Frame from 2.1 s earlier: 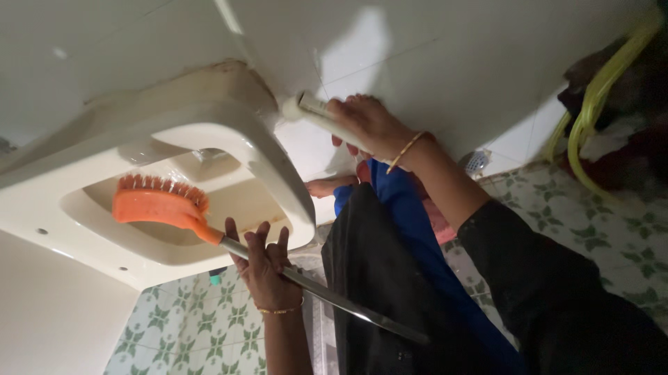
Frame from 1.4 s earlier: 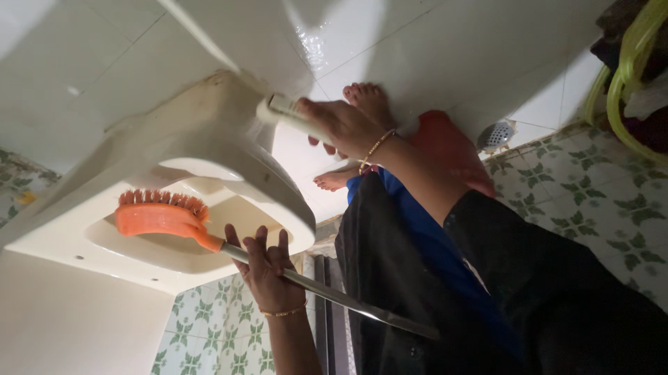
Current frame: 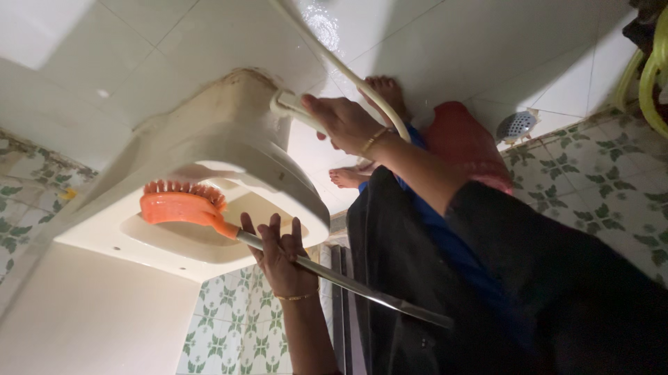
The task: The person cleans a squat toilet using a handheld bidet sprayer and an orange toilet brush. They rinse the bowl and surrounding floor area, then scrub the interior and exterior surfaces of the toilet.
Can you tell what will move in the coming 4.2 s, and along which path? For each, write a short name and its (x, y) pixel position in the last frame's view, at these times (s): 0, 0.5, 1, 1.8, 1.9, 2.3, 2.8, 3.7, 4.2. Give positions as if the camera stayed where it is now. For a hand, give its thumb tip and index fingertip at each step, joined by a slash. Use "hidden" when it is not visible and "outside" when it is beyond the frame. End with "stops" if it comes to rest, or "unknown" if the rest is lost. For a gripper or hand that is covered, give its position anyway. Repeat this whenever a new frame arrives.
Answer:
orange toilet brush with steel handle: (248, 239) (259, 246) (250, 248) (237, 239) (221, 250) (210, 264) (211, 263) (221, 260) (220, 256)
white handheld bidet sprayer with hose: (305, 115) (331, 62) outside outside outside hidden hidden outside outside
left hand: (257, 231)/(242, 217) (269, 239)/(251, 217) (259, 244)/(246, 209) (245, 237)/(229, 192) (229, 248)/(215, 201) (217, 261)/(200, 216) (218, 261)/(199, 215) (230, 258)/(210, 213) (226, 252)/(209, 207)
right hand: (301, 105)/(300, 123) (328, 32)/(326, 62) unknown

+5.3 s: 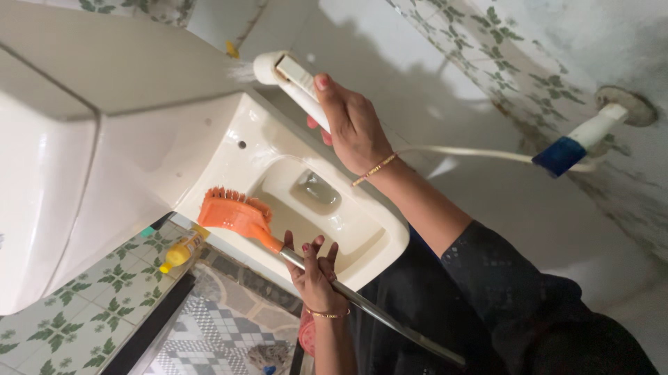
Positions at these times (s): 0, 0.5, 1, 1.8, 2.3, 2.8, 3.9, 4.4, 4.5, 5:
orange toilet brush with steel handle: (290, 255) (288, 260) (265, 276) (236, 301) (227, 304) (230, 300) (169, 358) outside outside outside
white handheld bidet sprayer with hose: (303, 94) (236, 116) (192, 138) (197, 100) (250, 97) (281, 96) outside outside outside outside
left hand: (308, 247)/(288, 233) (303, 250)/(287, 237) (279, 266)/(262, 250) (252, 290)/(230, 267) (243, 291)/(222, 267) (247, 287)/(223, 265) (177, 354)/(169, 327) outside outside outside
right hand: (321, 73)/(301, 103) (265, 95)/(253, 136) (219, 128)/(197, 139) (218, 80)/(218, 108) (265, 82)/(267, 105) (294, 87)/(289, 98) outside/(57, 336) outside outside outside

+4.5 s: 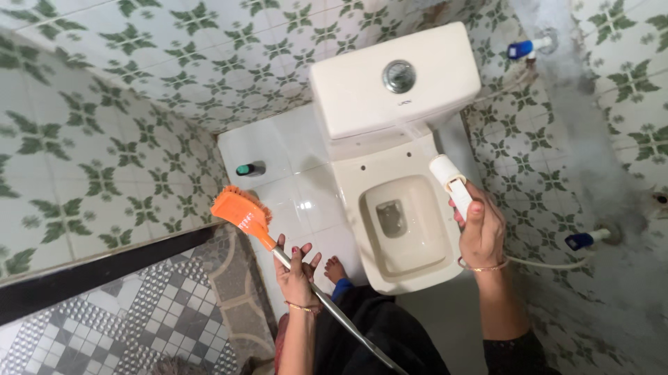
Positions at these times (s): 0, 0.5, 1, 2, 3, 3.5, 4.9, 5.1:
orange toilet brush with steel handle: (281, 255) (229, 246) (227, 216) (243, 134) (257, 105) (256, 107) (257, 93) (258, 96)
white handheld bidet sprayer with hose: (456, 187) (329, 204) (305, 196) (409, 5) outside outside outside outside
left hand: (295, 250)/(282, 237) (242, 237)/(230, 227) (239, 209)/(231, 199) (256, 127)/(249, 121) (269, 96)/(262, 99) (267, 99)/(261, 102) (268, 84)/(263, 86) (269, 87)/(264, 88)
right hand: (475, 202)/(459, 185) (334, 217)/(339, 193) (308, 201)/(313, 184) outside/(412, 18) outside outside outside outside

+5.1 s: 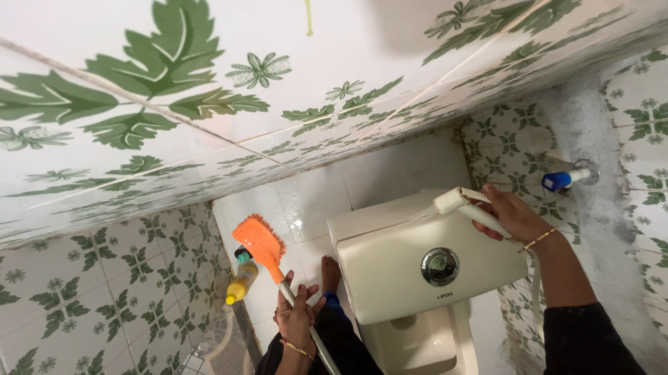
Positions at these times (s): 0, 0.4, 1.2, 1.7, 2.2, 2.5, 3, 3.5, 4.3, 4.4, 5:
orange toilet brush with steel handle: (286, 291) (280, 291) (383, 371) (369, 373) outside outside outside outside outside outside (402, 369)
white handheld bidet sprayer with hose: (473, 210) (514, 219) (404, 362) outside outside (399, 369) outside outside (381, 366) (377, 365) (370, 366)
left hand: (300, 287)/(293, 274) (296, 290)/(288, 275) outside/(396, 344) outside/(379, 335) (387, 368)/(378, 342) (402, 363)/(397, 343) (398, 364)/(401, 349) (395, 374)/(399, 370) (386, 350)/(387, 353) (382, 349)/(383, 352) (374, 348)/(376, 350)
right hand: (488, 185)/(477, 217) (533, 210)/(512, 231) outside/(415, 349) outside outside outside outside outside outside outside outside

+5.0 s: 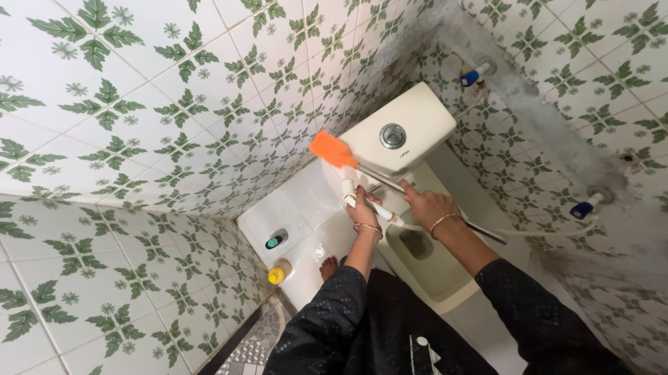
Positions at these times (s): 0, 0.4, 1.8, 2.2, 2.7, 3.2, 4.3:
orange toilet brush with steel handle: (376, 177) (386, 165) (423, 159) (451, 169) (438, 210) (419, 241) (455, 278)
white handheld bidet sprayer with hose: (366, 203) (363, 204) (401, 185) (410, 201) (400, 237) (383, 244) (387, 295)
left hand: (360, 186)/(364, 191) (357, 187)/(360, 192) (403, 171)/(407, 175) (416, 187)/(418, 186) (406, 221)/(407, 225) (383, 230)/(385, 231) (385, 281)/(388, 282)
right hand: (408, 194)/(403, 180) (413, 195)/(411, 179) (447, 188)/(448, 172) (467, 204)/(469, 189) (458, 248)/(460, 233) (445, 278)/(445, 257) (483, 317)/(480, 300)

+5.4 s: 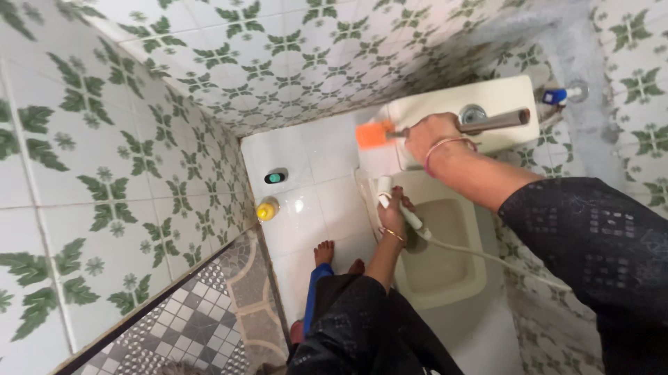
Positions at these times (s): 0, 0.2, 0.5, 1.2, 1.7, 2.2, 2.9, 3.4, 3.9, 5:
orange toilet brush with steel handle: (405, 133) (393, 146) (390, 154) (389, 135) (393, 166) (389, 154) (388, 177) (387, 178) (389, 196) (409, 223)
white handheld bidet sprayer with hose: (397, 204) (398, 200) (399, 200) (403, 209) (397, 211) (390, 214) (384, 220) (384, 223) (381, 228) (377, 251)
left hand: (399, 188)/(399, 190) (400, 185)/(402, 187) (399, 185)/(403, 186) (402, 193)/(406, 199) (397, 195)/(401, 200) (391, 199)/(394, 204) (386, 206)/(389, 213) (386, 212)/(390, 218) (383, 216)/(387, 221) (379, 240)/(381, 247)
right hand: (424, 144)/(423, 140) (416, 144)/(418, 141) (420, 146)/(417, 144) (412, 141)/(410, 138) (411, 160)/(410, 161) (404, 171)/(400, 154) (406, 191)/(397, 173) (398, 204)/(395, 183) (397, 225)/(401, 201) (418, 261)/(416, 267)

